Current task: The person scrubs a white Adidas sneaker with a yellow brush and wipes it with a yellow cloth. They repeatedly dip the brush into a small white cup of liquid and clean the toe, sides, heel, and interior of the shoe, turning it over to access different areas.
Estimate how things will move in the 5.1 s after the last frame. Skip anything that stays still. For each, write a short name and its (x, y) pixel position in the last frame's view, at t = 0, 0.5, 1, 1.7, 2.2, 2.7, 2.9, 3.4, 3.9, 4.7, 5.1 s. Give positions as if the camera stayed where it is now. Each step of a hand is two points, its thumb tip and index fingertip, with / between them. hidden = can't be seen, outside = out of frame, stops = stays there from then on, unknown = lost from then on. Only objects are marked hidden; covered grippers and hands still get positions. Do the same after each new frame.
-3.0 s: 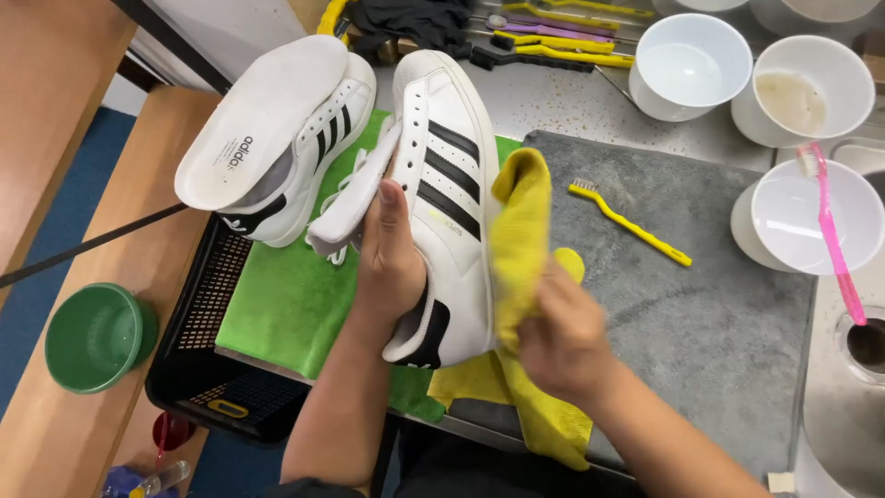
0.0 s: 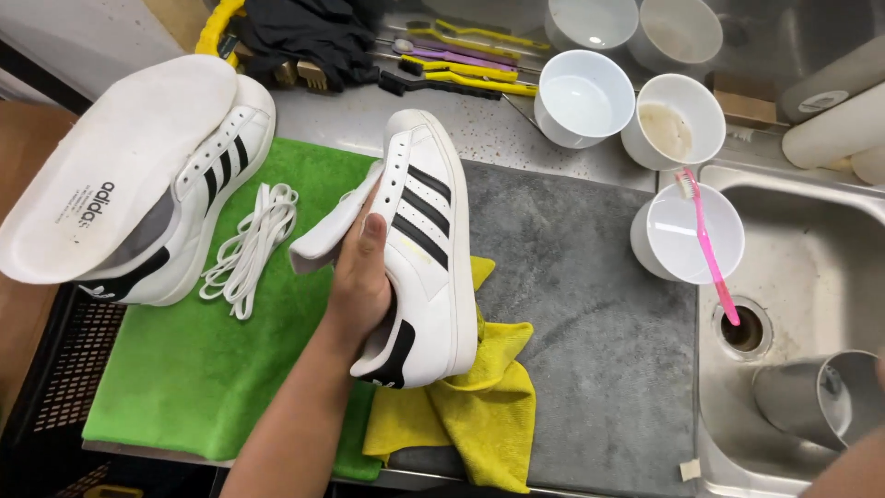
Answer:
yellow scrubbing brush: hidden (638, 107) (640, 110) (592, 266) (494, 310) (498, 306) (514, 269) (507, 303) (491, 314) (509, 266) (484, 317)
left hand: (382, 219)/(395, 168) (433, 286)/(410, 234) (424, 278)/(415, 238) (426, 268)/(416, 220) (428, 271)/(420, 228) (430, 268)/(420, 226) (429, 269)/(417, 225) (430, 269)/(419, 228) stops

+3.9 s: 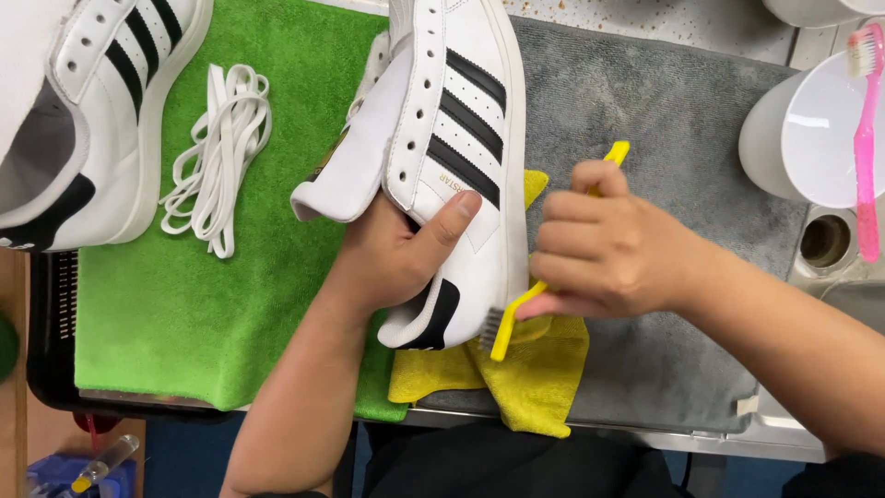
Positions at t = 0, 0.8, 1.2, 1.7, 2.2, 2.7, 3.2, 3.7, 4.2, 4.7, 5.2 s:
white Adidas sneaker with black stripes: (451, 159) (451, 159) (448, 157) (449, 157) (446, 158) (447, 162) (455, 163) (460, 163) (473, 158) (485, 155) (484, 156)
yellow scrubbing brush: (556, 263) (585, 194) (545, 267) (553, 276) (552, 220) (577, 293) (567, 322) (581, 320) (649, 253) (615, 268) (634, 249)
left hand: (469, 202)/(452, 135) (472, 203)/(457, 139) (472, 203)/(456, 139) (471, 203)/(455, 140) (469, 204)/(469, 145) (477, 199)/(475, 144) (479, 192)/(475, 130) (489, 186)/(481, 128) (498, 181)/(484, 122) (512, 176)/(502, 138) (512, 176)/(497, 128)
right hand: (518, 300)/(569, 261) (524, 271)/(565, 231) (512, 301)/(560, 261) (517, 312)/(560, 271) (498, 265)/(556, 231) (505, 346)/(567, 304) (496, 352)/(565, 329) (510, 345)/(575, 323) (574, 296)/(623, 267) (548, 318)/(601, 282) (555, 308)/(611, 273)

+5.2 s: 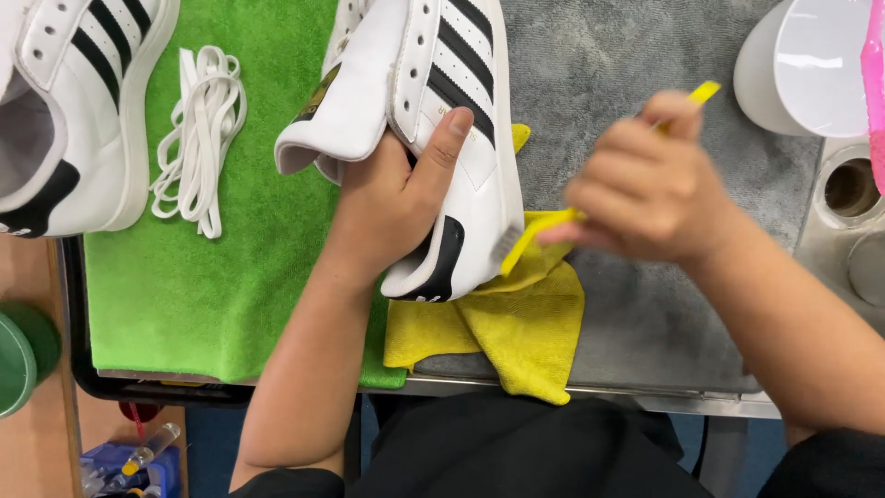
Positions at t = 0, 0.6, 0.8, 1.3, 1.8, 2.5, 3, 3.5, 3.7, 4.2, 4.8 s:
white Adidas sneaker with black stripes: (437, 105) (449, 107) (449, 108) (451, 110) (451, 104) (441, 103) (443, 106) (157, 68) (64, 93) (159, 26) outside
yellow cloth: (503, 318) (503, 318) (503, 318) (503, 318) (503, 318) (503, 318) (503, 318) (503, 318) (460, 303) (403, 281) (373, 273)
yellow scrubbing brush: (602, 191) (588, 239) (594, 235) (582, 244) (610, 247) (595, 235) (566, 260) (636, 146) stops
left hand: (463, 122)/(452, 78) (475, 118)/(462, 80) (476, 120)/(467, 94) (478, 119)/(465, 92) (476, 119)/(463, 88) (465, 118)/(449, 64) (461, 119)/(447, 68) (152, 71)/(175, 24) (48, 84)/(117, 79) outside outside
right hand: (524, 259)/(584, 221) (519, 282)/(577, 244) (517, 283)/(581, 253) (506, 292)/(584, 272) (520, 290)/(599, 277) (517, 278)/(587, 255) (511, 287)/(566, 260) (469, 231)/(490, 180) (465, 236)/(465, 228) (367, 290)/(362, 200) (369, 215)/(344, 105)

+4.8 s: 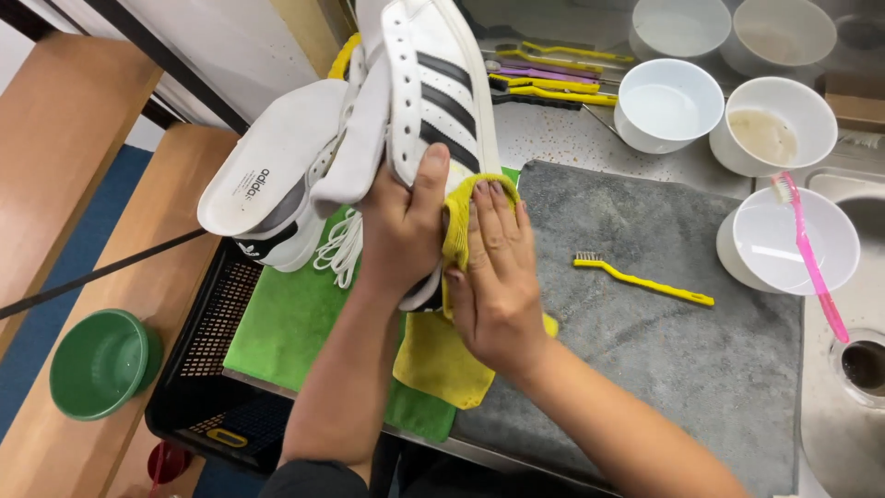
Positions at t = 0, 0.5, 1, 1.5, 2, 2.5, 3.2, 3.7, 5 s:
white Adidas sneaker with black stripes: (429, 138) (367, 118) (390, 161) (456, 269) (464, 275) (463, 269) (510, 275) (516, 283) (529, 293)
yellow cloth: (463, 290) (447, 317) (444, 326) (410, 328) stops
yellow scrubbing brush: (643, 282) (643, 282) (643, 282) (643, 282) (643, 282) (637, 282) (666, 321) (664, 335) (669, 347)
left hand: (432, 151)/(425, 121) (361, 60)/(365, 61) (414, 127)/(403, 115) (475, 171)/(457, 223) (529, 361)/(396, 292) (531, 364)/(455, 297) (572, 358)/(521, 305) (569, 362)/(539, 321) (572, 370)/(555, 341)
right hand: (465, 266)/(468, 213) (424, 351)/(408, 322) (440, 337)/(425, 317) (456, 372)/(535, 294) (511, 354)/(551, 297) (636, 286)/(628, 279) (629, 343)/(664, 318) (627, 364)/(664, 335) (638, 373)/(670, 343)

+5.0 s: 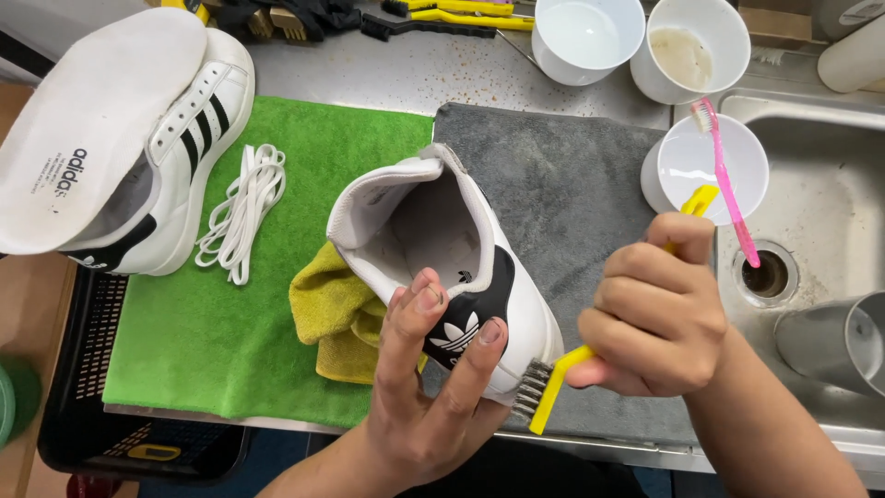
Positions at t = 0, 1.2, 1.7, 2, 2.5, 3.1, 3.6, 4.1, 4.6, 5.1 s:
white Adidas sneaker with black stripes: (459, 274) (457, 278) (440, 278) (443, 272) (354, 261) (244, 253) (277, 238) (180, 321) (335, 250) (277, 219)
yellow cloth: (336, 315) (336, 315) (336, 315) (336, 315) (336, 315) (401, 336) (428, 312) (407, 492) (432, 328) (393, 309)
yellow scrubbing brush: (619, 318) (624, 274) (611, 286) (600, 318) (560, 184) (549, 203) stops
left hand: (516, 354)/(494, 332) (498, 371)/(503, 350) (490, 357)/(476, 343) (500, 365)/(455, 338) (420, 346)/(247, 272) (352, 336)/(241, 280) (380, 305)/(253, 261) unknown
right hand: (592, 363)/(619, 312) (585, 349)/(606, 301) (572, 335)/(597, 296) (566, 371)/(591, 317) (530, 184)/(530, 189) (458, 292)/(456, 282) (400, 292)/(411, 286) (488, 177)/(384, 182) (491, 182)/(448, 178) (395, 334)/(406, 301)

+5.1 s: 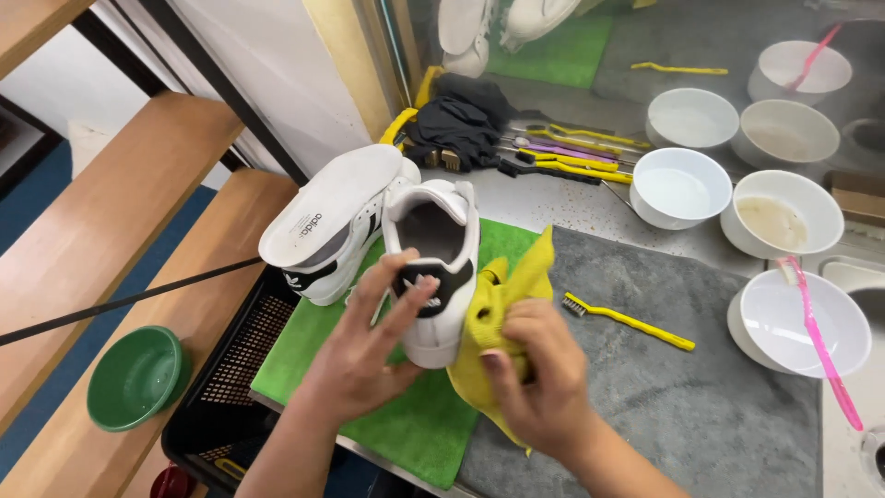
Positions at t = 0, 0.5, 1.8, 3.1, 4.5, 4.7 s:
white Adidas sneaker with black stripes: (434, 270) (383, 283) (477, 362) (485, 347) (481, 365) (481, 364)
yellow cloth: (501, 325) (465, 326) stops
yellow scrubbing brush: (629, 321) (629, 321) (629, 321) (622, 314) (647, 377) (647, 377)
left hand: (429, 350)/(427, 287) (344, 394)/(238, 288) (431, 392)/(401, 368) (383, 323)/(486, 305) (421, 385)/(477, 365) (429, 396)/(487, 369)
right hand: (493, 354)/(502, 340) (544, 287)/(496, 275) (555, 411)/(566, 331) (614, 319)/(621, 306) (643, 371)/(637, 373) (642, 371)/(635, 374)

